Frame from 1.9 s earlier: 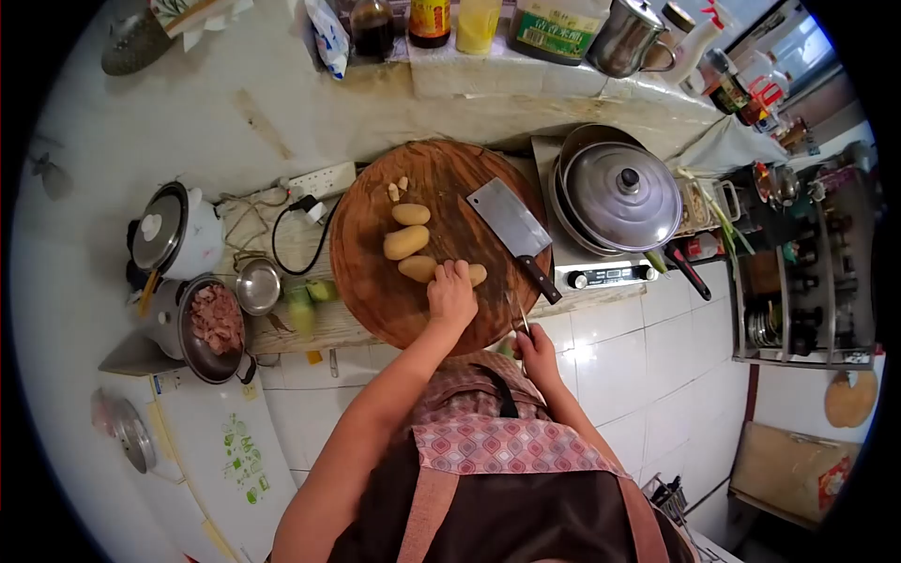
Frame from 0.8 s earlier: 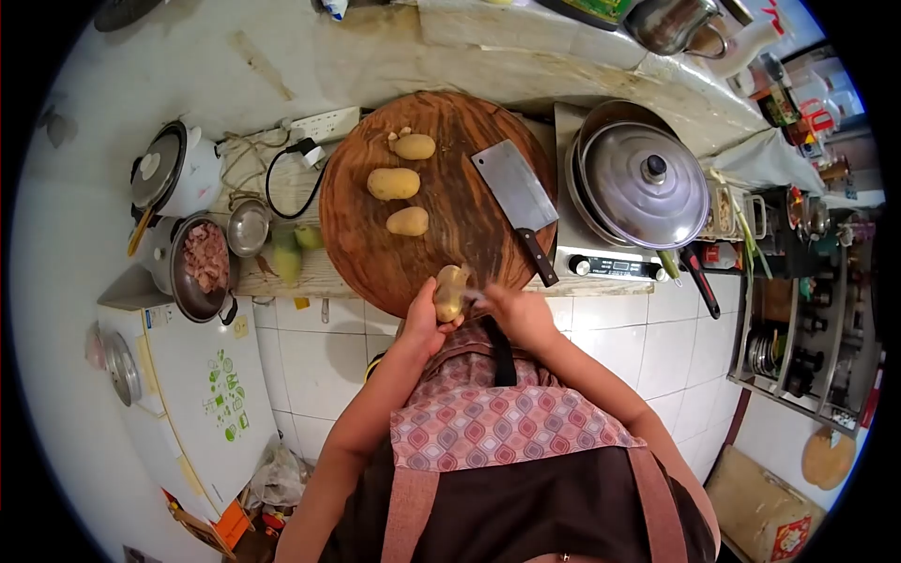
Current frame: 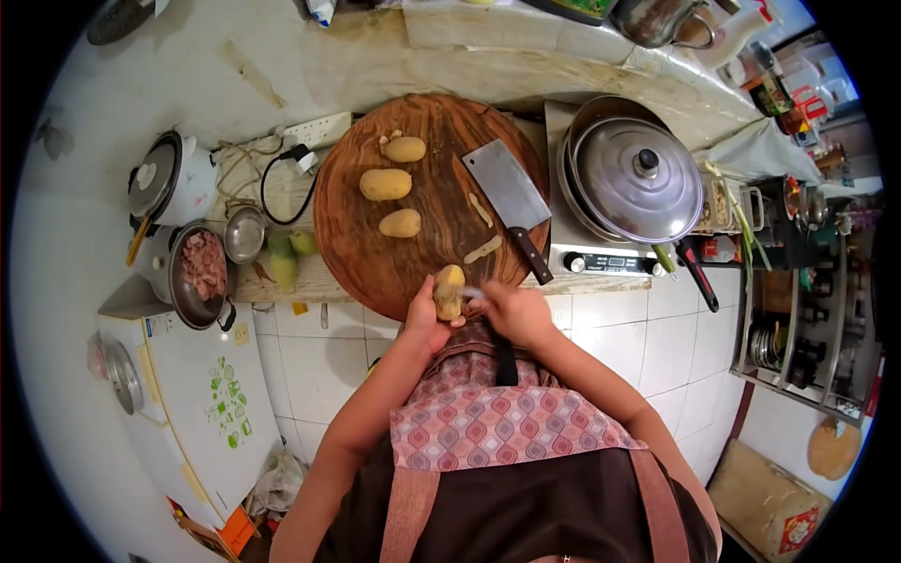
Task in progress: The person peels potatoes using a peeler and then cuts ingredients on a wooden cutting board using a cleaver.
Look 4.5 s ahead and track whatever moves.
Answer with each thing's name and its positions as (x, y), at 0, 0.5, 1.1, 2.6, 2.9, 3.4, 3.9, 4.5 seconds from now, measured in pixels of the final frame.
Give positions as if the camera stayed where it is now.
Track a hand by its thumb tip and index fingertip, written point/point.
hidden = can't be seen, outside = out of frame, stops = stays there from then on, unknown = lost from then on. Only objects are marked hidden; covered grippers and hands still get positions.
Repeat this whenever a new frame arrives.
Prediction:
metal vegetable peeler: (463, 293) (466, 277) (477, 263) (466, 281) (477, 262) (466, 273) (451, 302) (473, 263)
right hand: (473, 302)/(492, 298) (477, 290)/(495, 291) (487, 277)/(509, 283) (470, 292)/(491, 294) (484, 274)/(504, 282) (472, 288)/(495, 288) (464, 306)/(488, 304) (475, 272)/(496, 275)

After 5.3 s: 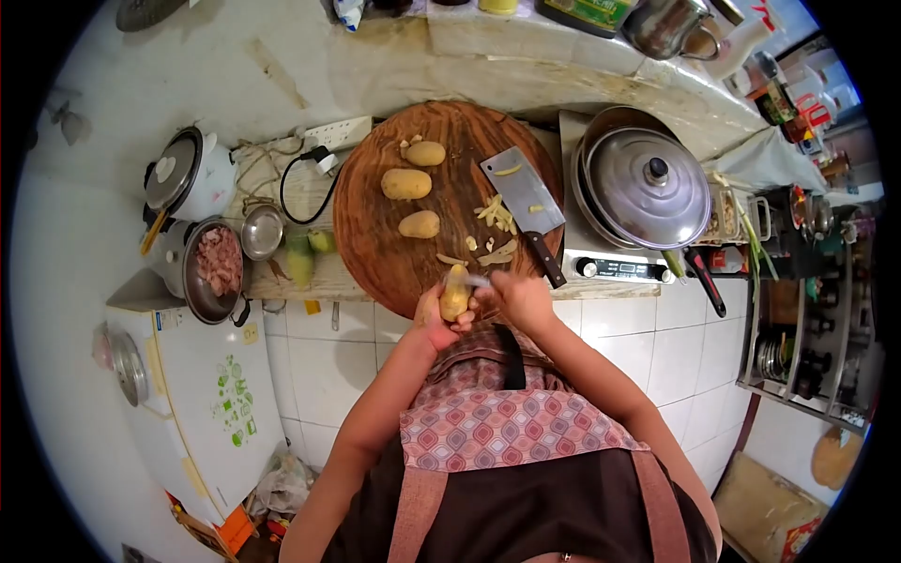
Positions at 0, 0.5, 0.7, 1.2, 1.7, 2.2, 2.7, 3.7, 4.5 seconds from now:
long oval potato: (455, 293) (460, 294) (454, 282) (454, 284) (452, 295) (457, 291) (447, 269) (453, 295) (457, 295)
metal vegetable peeler: (474, 280) (497, 257) (471, 290) (482, 281) (476, 274) (495, 251) (479, 228) (468, 290) (462, 302)
left hand: (442, 273)/(470, 283) (451, 279)/(474, 284) (433, 266)/(469, 275) (432, 266)/(467, 278) (439, 278)/(465, 286) (443, 273)/(467, 281) (436, 259)/(440, 253) (437, 285)/(459, 269) (442, 278)/(469, 278)
right hand: (478, 291)/(502, 289) (501, 268)/(518, 275) (482, 300)/(505, 298) (489, 287)/(509, 288) (486, 288)/(506, 288) (498, 262)/(520, 269) (476, 258)/(490, 253) (482, 306)/(493, 294) (473, 310)/(492, 300)

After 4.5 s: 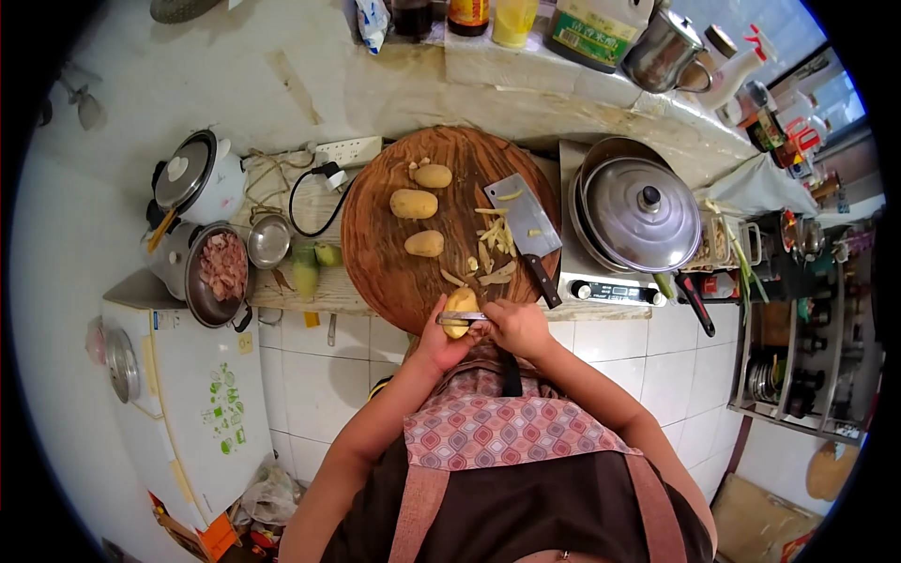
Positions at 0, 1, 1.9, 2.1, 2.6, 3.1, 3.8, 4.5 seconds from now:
metal vegetable peeler: (465, 317) (467, 312) (488, 289) (491, 285) (485, 286) (481, 288) (485, 293) (463, 298)
left hand: (445, 295)/(471, 295) (467, 330)/(469, 307) (474, 325)/(455, 299) (476, 328)/(458, 300) (477, 320)/(456, 290) (474, 324)/(454, 303) (473, 327)/(460, 305) (426, 285)/(454, 295)
right hand: (475, 324)/(492, 316) (481, 314)/(501, 312) (497, 303)/(515, 303) (500, 294)/(513, 296) (495, 301)/(513, 301) (488, 303)/(513, 306) (492, 302)/(513, 305) (477, 307)/(495, 306)

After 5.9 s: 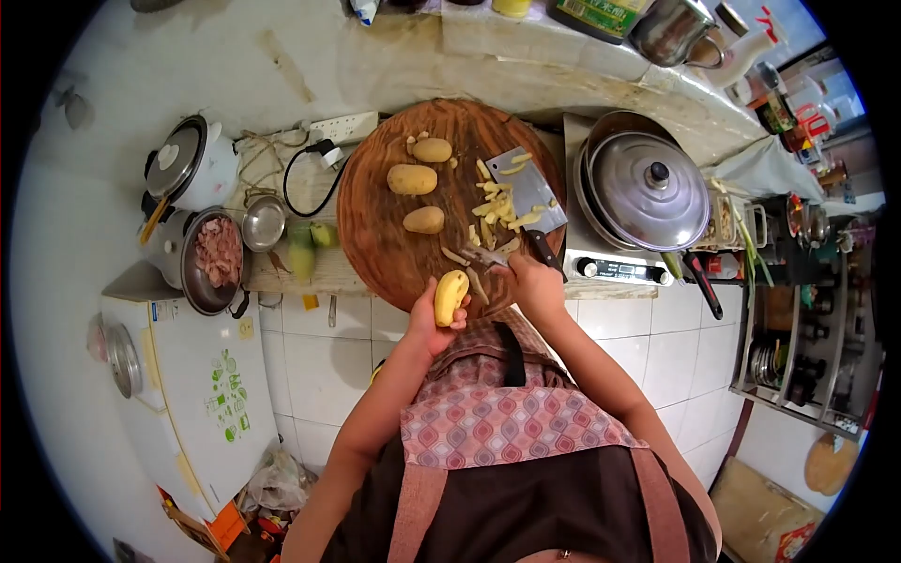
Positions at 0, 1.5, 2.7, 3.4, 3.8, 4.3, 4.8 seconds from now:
long oval potato: (450, 297) (444, 297) (376, 227) stops
small oval potato: (424, 220) (424, 220) hidden hidden (428, 220) (450, 264) (451, 279)
metal vegetable peeler: (489, 256) (489, 210) (495, 283) (494, 279) (505, 287) (481, 276) (463, 278)
left hand: (434, 278)/(460, 283) (442, 283)/(455, 282) (438, 215)/(437, 202) (425, 219)/(424, 210) (439, 233)/(429, 206) (433, 240)/(460, 252) (430, 257)/(456, 267)
right hand: (498, 269)/(517, 273) (489, 228)/(491, 211) (516, 308)/(517, 291) (510, 300)/(512, 286) (522, 310)/(523, 289) (494, 288)/(504, 269) (484, 292)/(488, 272)

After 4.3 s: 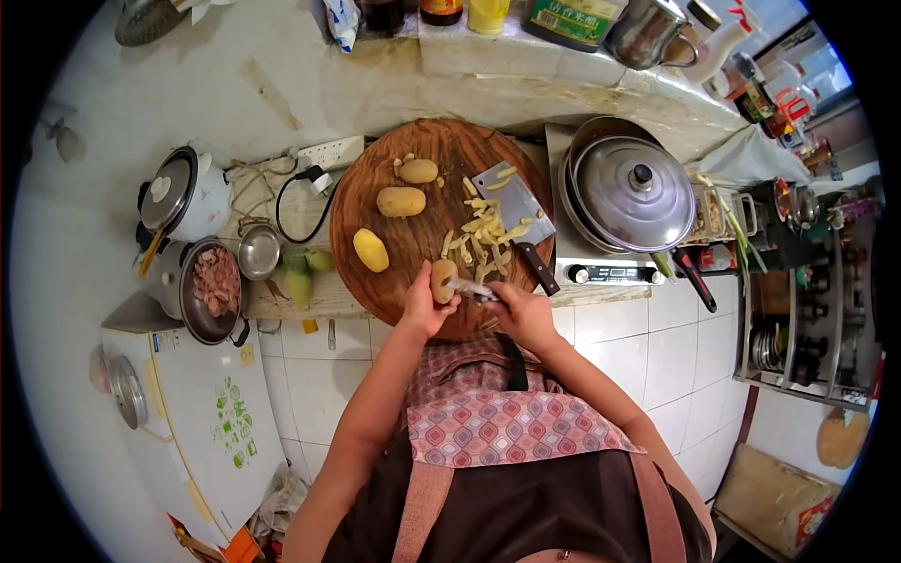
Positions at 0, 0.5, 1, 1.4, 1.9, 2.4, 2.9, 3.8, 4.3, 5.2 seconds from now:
small oval potato: (443, 281) (445, 297) (446, 304) (450, 306) (443, 313) (441, 306) (447, 307) (453, 309) (454, 304) (444, 300)
metal vegetable peeler: (474, 291) (457, 295) (461, 289) (463, 288) (471, 279) (462, 281) (481, 269) (489, 271) (490, 265) (490, 275)
left hand: (426, 260)/(452, 270) (424, 276)/(450, 284) (433, 281)/(453, 286) (423, 287)/(437, 293) (428, 287)/(450, 300) (420, 282)/(448, 297) (422, 283)/(457, 295) (440, 281)/(466, 295) (432, 279)/(465, 292) (416, 277)/(449, 289)
right hand: (487, 302)/(496, 283) (478, 307)/(480, 287) (475, 304)/(478, 281) (479, 305)/(480, 283) (481, 296)/(488, 277) (473, 302)/(478, 288) (492, 285)/(503, 280) (495, 284)/(506, 276) (497, 285)/(507, 276) (496, 294)/(506, 284)

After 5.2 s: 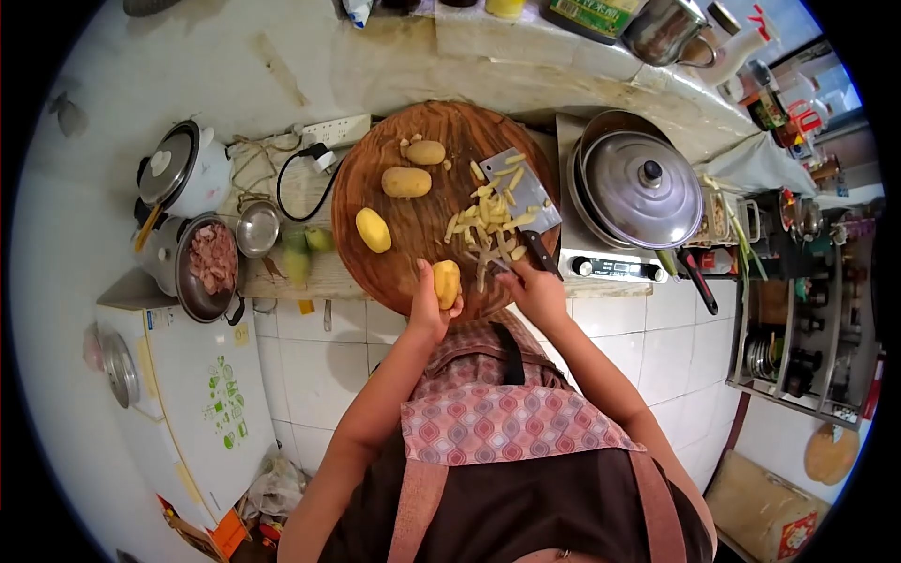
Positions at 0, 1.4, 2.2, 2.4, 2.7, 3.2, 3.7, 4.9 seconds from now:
small oval potato: (446, 284) (447, 286) (454, 289) (454, 290) (455, 287) (451, 287) (454, 286) (466, 275)
metal vegetable peeler: (494, 262) (455, 286) (494, 253) (475, 271) (489, 256) (493, 254) (494, 257) (504, 244)
left hand: (419, 260)/(452, 273) (429, 268)/(459, 278) (439, 268)/(461, 286) (435, 267)/(460, 282) (436, 264)/(465, 282) (434, 269)/(463, 279) (442, 274)/(467, 286) (480, 290)/(471, 269)
right hand: (499, 282)/(510, 272) (476, 305)/(472, 275) (500, 272)/(504, 250) (492, 286)/(492, 264) (500, 274)/(509, 258) (500, 272)/(508, 251) (495, 274)/(505, 259) (509, 259)/(515, 231)

